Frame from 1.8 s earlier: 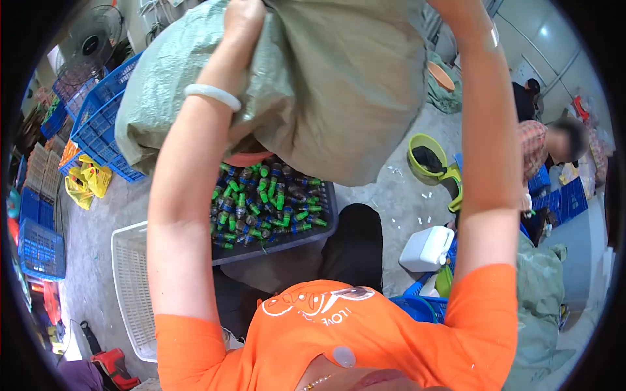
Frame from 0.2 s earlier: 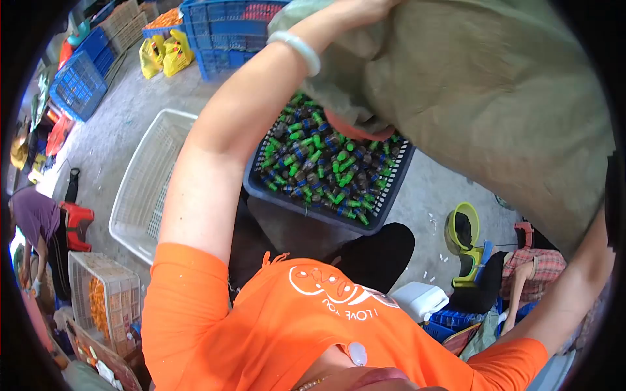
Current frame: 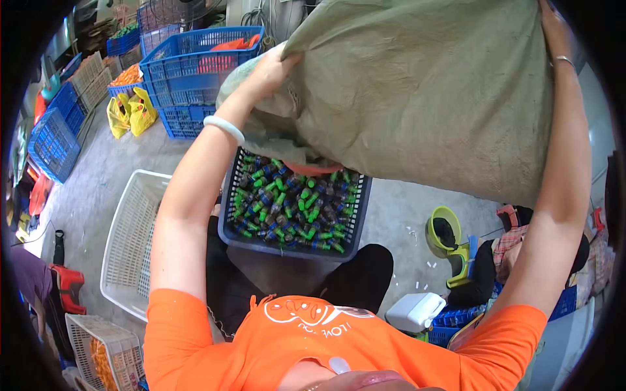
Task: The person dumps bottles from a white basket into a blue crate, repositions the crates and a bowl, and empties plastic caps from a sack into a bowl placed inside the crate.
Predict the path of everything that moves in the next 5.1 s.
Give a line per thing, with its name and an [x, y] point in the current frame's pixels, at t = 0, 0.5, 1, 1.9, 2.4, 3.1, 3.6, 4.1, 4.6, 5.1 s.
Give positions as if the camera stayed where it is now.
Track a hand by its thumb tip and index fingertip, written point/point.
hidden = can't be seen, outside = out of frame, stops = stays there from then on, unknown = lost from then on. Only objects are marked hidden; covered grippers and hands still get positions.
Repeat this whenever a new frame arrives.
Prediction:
green woven sack: [411, 98] [397, 89] [363, 94] hidden hidden [353, 119] [336, 102] [337, 106] [363, 87] [376, 94]
pink plastic bowl: [313, 166] [313, 166] [313, 166] [313, 166] [313, 166] [313, 166] [313, 166] [313, 166] [313, 166] [302, 150]
left hand: [306, 57]/[304, 48] [305, 72]/[273, 29] [408, 20]/outside unknown

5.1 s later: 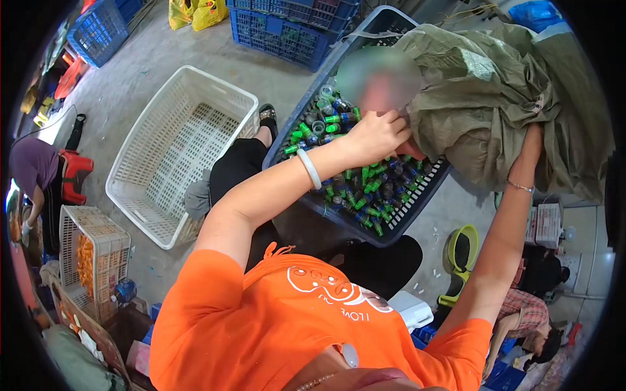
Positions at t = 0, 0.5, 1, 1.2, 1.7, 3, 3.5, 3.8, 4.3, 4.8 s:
green woven sack: [499, 108] [506, 115] [503, 106] [507, 99] [514, 98] [539, 98] [527, 129] [512, 139] stops
pink plastic bowl: [396, 117] [396, 114] [396, 116] [394, 112] [395, 119] [389, 109] [391, 99] [396, 93] [403, 84] [403, 84]
left hand: [403, 146]/[404, 136] [380, 142]/[384, 137] [380, 142]/[385, 135] [380, 137]/[386, 129] [380, 139]/[385, 132] [373, 144]/[377, 134] [396, 143]/[397, 108] [417, 124]/[419, 96] [446, 62]/[446, 43] [485, 28]/[483, 27]
right hand: [540, 103]/[551, 96] [560, 140]/[556, 131] [583, 114]/[573, 104] [586, 105]/[587, 99] unknown

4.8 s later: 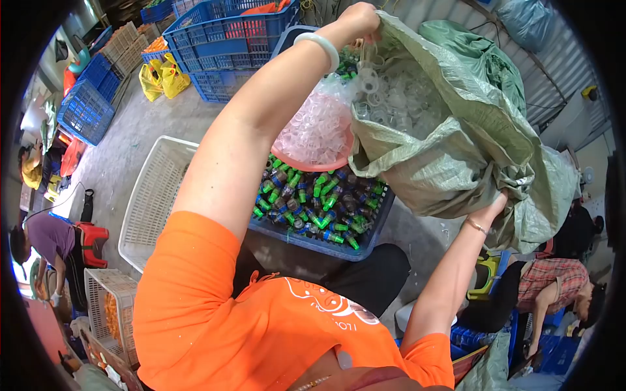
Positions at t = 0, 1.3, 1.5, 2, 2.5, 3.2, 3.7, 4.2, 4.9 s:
green woven sack: [455, 142] [458, 181] [440, 202] [441, 184] stops
white plastic basket: [156, 200] [156, 200] [156, 200] [156, 200] [156, 200] [171, 208] stops
left hand: [374, 28]/[375, 27] [530, 80]/[530, 75] [502, 146]/[503, 139] [311, 154]/[319, 127] [184, 268]/[177, 260] [186, 271]/[183, 268] [185, 272]/[184, 267] [158, 306]/[163, 305] [241, 353]/[240, 355]
right hand: [505, 177]/[498, 158] [451, 237]/[447, 231] [437, 246]/[434, 242] [455, 277]/[458, 271] [326, 184]/[317, 167] [228, 148]/[211, 142] [251, 102]/[236, 92] [313, 230]/[307, 219] [296, 267]/[294, 262]

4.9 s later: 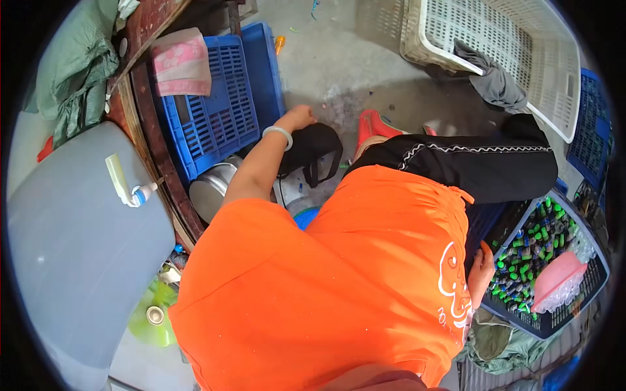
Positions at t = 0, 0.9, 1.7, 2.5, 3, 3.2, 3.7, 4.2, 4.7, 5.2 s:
black bag with strap: [313, 150] [328, 138] [393, 135] hidden hidden hidden [460, 163] [365, 133] [376, 120] [399, 126]
left hand: [314, 122]/[309, 120] [324, 129]/[328, 134] [328, 147]/[314, 158] unknown
right hand: [482, 253]/[484, 244] [494, 271]/[499, 263] [576, 329]/[581, 324] [567, 354]/[570, 346] [564, 339]/[564, 330] unknown

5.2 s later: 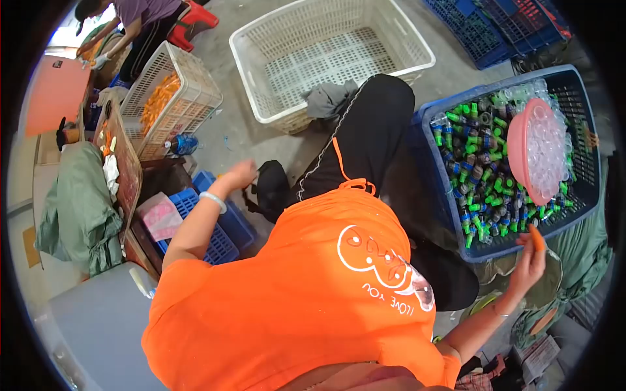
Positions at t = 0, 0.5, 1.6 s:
gray cloth: [329, 99] [338, 100] [273, 42]
left hand: [255, 171]/[252, 169] [332, 97]/[324, 88] unknown
right hand: [531, 242]/[533, 228] [438, 234]/[436, 225] [416, 226]/[416, 217]

